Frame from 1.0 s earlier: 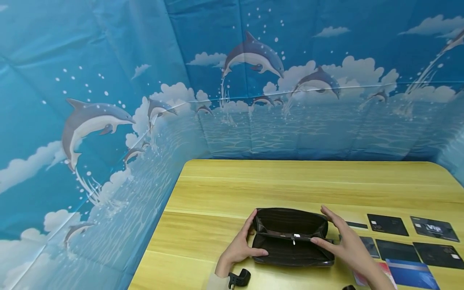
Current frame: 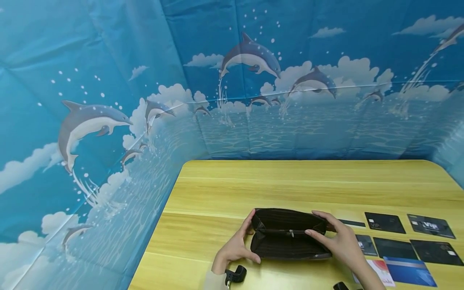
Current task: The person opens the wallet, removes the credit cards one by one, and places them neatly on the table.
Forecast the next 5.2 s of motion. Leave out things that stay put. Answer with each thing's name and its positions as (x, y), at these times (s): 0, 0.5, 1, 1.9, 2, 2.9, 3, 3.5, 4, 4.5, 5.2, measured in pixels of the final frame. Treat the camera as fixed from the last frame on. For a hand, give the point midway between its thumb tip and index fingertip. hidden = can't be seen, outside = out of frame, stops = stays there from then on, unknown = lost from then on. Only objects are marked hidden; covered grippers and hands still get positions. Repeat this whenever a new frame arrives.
brown zippered wallet: (291, 234) (290, 231) (290, 229) (290, 225) (290, 225) (290, 228) (290, 228) (287, 226) (283, 230) stops
right hand: (316, 221) (317, 224) (319, 230) (320, 226) (321, 226) (326, 233) (326, 232) (322, 226) (318, 226) (317, 229) (316, 231)

